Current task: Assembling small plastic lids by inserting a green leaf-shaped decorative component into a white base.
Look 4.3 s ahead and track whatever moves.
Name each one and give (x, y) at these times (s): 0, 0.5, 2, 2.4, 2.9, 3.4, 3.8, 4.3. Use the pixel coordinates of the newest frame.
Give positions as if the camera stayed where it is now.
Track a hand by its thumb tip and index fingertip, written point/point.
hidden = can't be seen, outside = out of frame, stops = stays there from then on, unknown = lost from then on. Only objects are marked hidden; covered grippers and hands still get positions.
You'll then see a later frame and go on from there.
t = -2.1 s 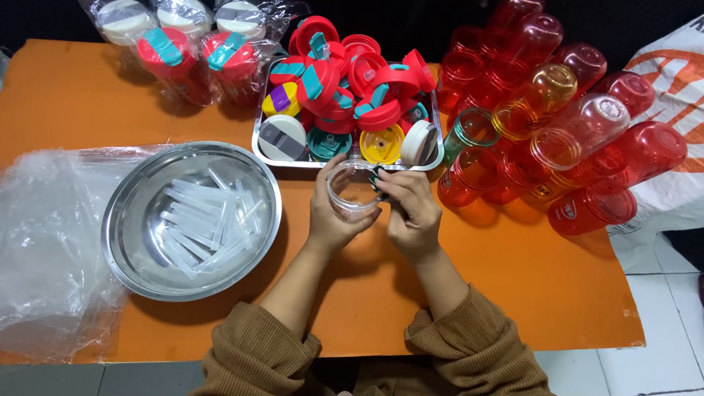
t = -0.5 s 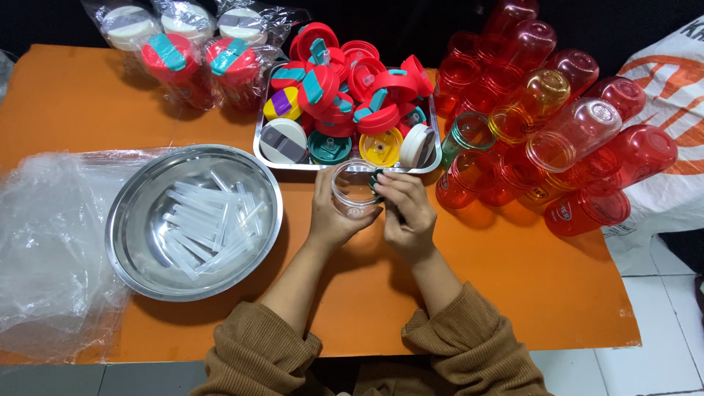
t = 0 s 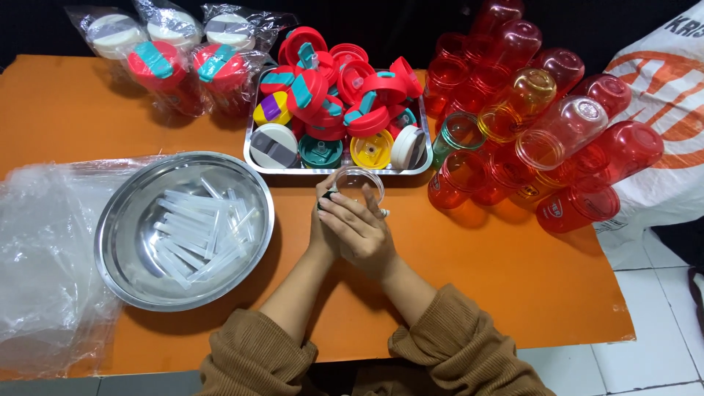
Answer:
clear plastic cup: (356, 191) (333, 198) (324, 185) (324, 194) (330, 194) (331, 194) (322, 186) (319, 189)
green leaf-patterned cloth: (327, 200) (347, 191) (324, 207) (345, 200) (353, 196) (356, 197) (335, 203) (343, 210)
left hand: (358, 207)/(335, 180) (306, 177)/(337, 166) (283, 166)/(332, 157) (281, 172)/(330, 160) (293, 176)/(323, 158) (301, 175)/(327, 158) (289, 179)/(307, 161) (303, 180)/(308, 165)
right hand: (334, 217)/(318, 215) (356, 205)/(345, 190) (322, 236)/(314, 210) (347, 216)/(345, 181) (355, 211)/(356, 176) (354, 210)/(357, 172) (329, 223)/(327, 193) (344, 221)/(341, 187)

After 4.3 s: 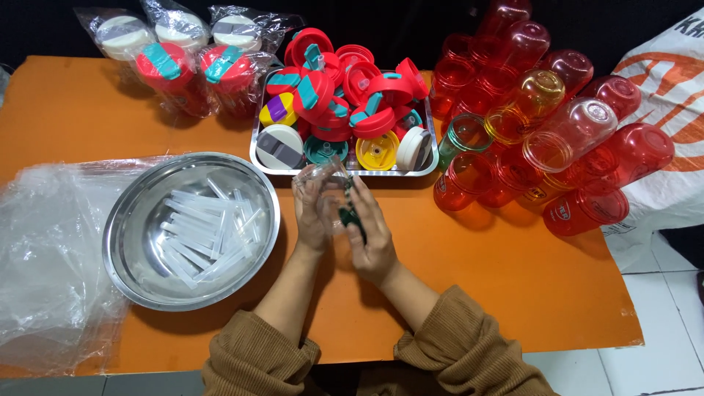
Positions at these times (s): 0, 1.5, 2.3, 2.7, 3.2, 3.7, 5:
clear plastic cup: (326, 192) (341, 207) (335, 187) (329, 175) stops
green leaf-patterned cloth: (350, 213) (363, 234) (368, 203) (339, 202) (348, 197) (357, 195) (364, 197)
left hand: (310, 184)/(315, 168) (335, 210)/(322, 167) (343, 192)/(310, 169) (312, 180)/(328, 171) (317, 175)/(328, 166) (302, 174)/(338, 175) (326, 176)/(328, 172)
right hand: (351, 225)/(348, 191) (365, 190)/(345, 202) (383, 200)/(379, 175) (347, 223)/(329, 205) (360, 213)/(341, 195) (374, 211)/(352, 192) (369, 207)/(354, 189)

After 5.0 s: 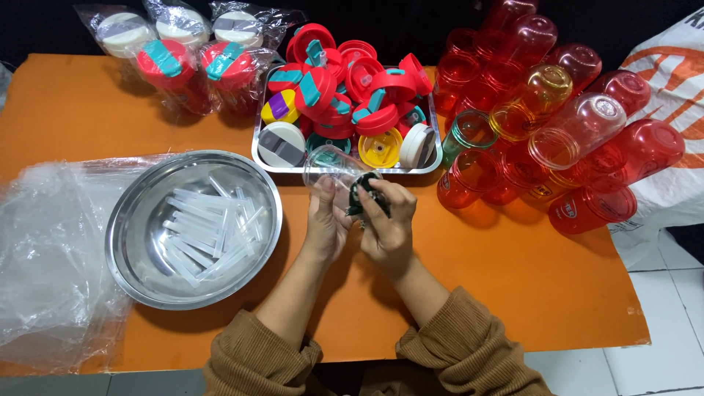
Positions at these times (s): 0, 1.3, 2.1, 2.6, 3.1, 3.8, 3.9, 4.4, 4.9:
clear plastic cup: (336, 175) (342, 179) (351, 185) (340, 186) (352, 192) stops
green leaf-patterned cloth: (366, 196) (374, 207) (384, 194) (351, 201) (376, 196) (382, 202) (384, 203) (369, 232) (369, 232)
left hand: (328, 174)/(330, 170) (344, 181)/(318, 164) (380, 205)/(329, 161) (358, 204)/(322, 166) (375, 217)/(342, 170) (375, 217)/(340, 168) (380, 227)/(330, 162) (301, 195)/(296, 180) (233, 238)/(213, 214)
right hand: (372, 206)/(357, 188) (392, 195)/(382, 176) (394, 191)/(394, 171) (363, 211)/(347, 200) (386, 200)/(370, 191) (389, 211)/(384, 199) (388, 213)/(386, 200) (333, 211)/(321, 211) (262, 236)/(232, 210)

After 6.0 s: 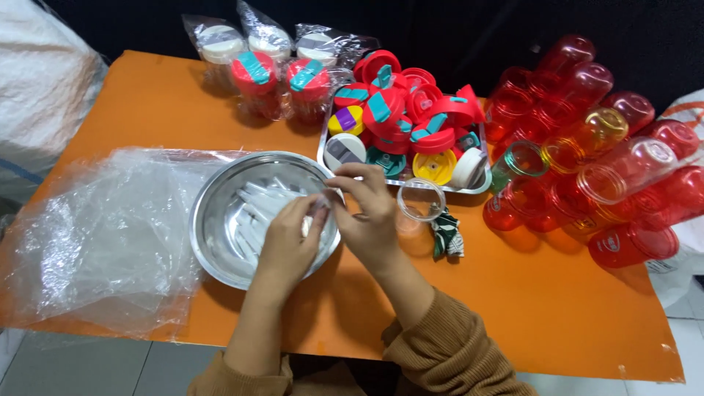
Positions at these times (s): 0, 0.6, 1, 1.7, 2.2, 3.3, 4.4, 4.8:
green leaf-patterned cloth: (447, 235) (429, 231) (433, 213) (459, 205) (469, 208) (472, 210) stops
short translucent straw: (320, 205) (404, 160) (407, 166) (445, 191) (452, 208) (438, 194) (418, 184) (452, 200)
left hand: (325, 208)/(325, 196) (402, 175)/(401, 176) (406, 178)/(403, 176) (434, 207)/(430, 224) (440, 220)/(450, 226) (437, 206)/(438, 200) (423, 193)/(415, 186) (452, 205)/(446, 195)
right hand: (328, 188)/(328, 183) (435, 229)/(435, 206) (435, 227)/(431, 209) (459, 198)/(447, 198) (451, 208)/(468, 215) (476, 200)/(484, 197) (510, 193)/(502, 196) (470, 201)/(488, 202)

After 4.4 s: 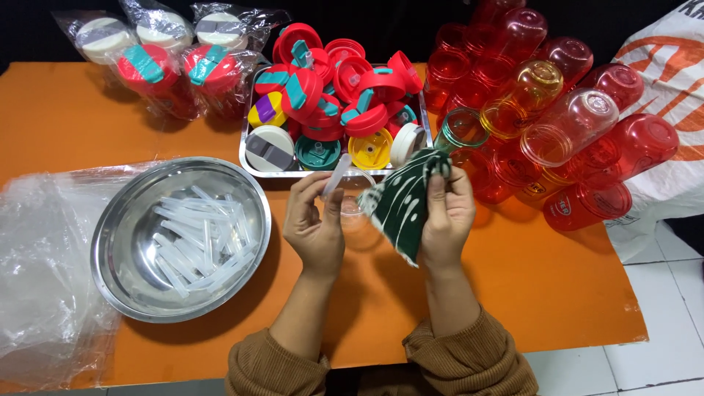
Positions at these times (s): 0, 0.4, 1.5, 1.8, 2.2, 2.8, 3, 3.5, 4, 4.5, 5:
green leaf-patterned cloth: (403, 202) (401, 202) (338, 193) (349, 196) (353, 203) (361, 196) (361, 202) (368, 211) (346, 194) (372, 207) (372, 202)
short translucent straw: (336, 178) (377, 190) (250, 190) (264, 189) (265, 186) (250, 190) (263, 182) (268, 184) (245, 187) (272, 178) (278, 173)
left hand: (342, 187)/(333, 180) (377, 195)/(368, 186) (330, 188)/(286, 191) (348, 191)/(300, 190) (346, 194)/(300, 189) (340, 191)/(286, 190) (350, 193)/(296, 187) (358, 199)/(303, 188) (320, 180)/(277, 187) (361, 197)/(305, 185) (364, 197)/(311, 179)
right hand: (438, 173)/(431, 176) (399, 187)/(419, 185) (378, 192)/(377, 193) (370, 196)/(367, 191) (366, 203)/(369, 185) (400, 189)/(408, 182) (392, 208)/(422, 149) (382, 209)/(410, 214) (383, 214)/(403, 164) (397, 196)/(401, 182) (403, 184)/(420, 184)

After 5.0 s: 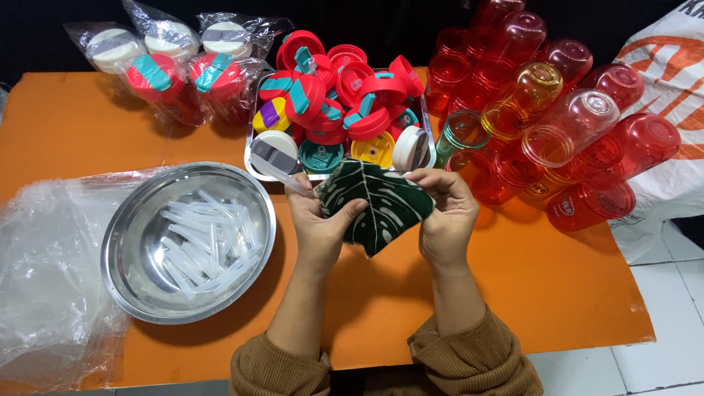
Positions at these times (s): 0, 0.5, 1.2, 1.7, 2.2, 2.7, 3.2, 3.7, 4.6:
green leaf-patterned cloth: (374, 204) (379, 212) (383, 211) (378, 210) (431, 178) (369, 222) (396, 209) (389, 206) (416, 197)
short translucent straw: (282, 176) (283, 175) (281, 178) (275, 183) (326, 197) (377, 221) (409, 186) (409, 184) (394, 216)
left hand: (366, 199)/(314, 181) (344, 194)/(311, 186) (358, 197)/(313, 183) (356, 199)/(311, 190) (329, 219)/(349, 218) (374, 226)/(384, 246) (388, 217)/(396, 248) (384, 211)/(384, 240) (395, 219)/(390, 229)
right hand: (404, 185)/(421, 185) (432, 189)/(442, 189) (440, 180)/(438, 186) (401, 190)/(400, 179) (474, 180)/(466, 166) (383, 228)/(367, 216) (401, 194)/(390, 197) (400, 196)/(388, 187) (443, 188)/(423, 192)

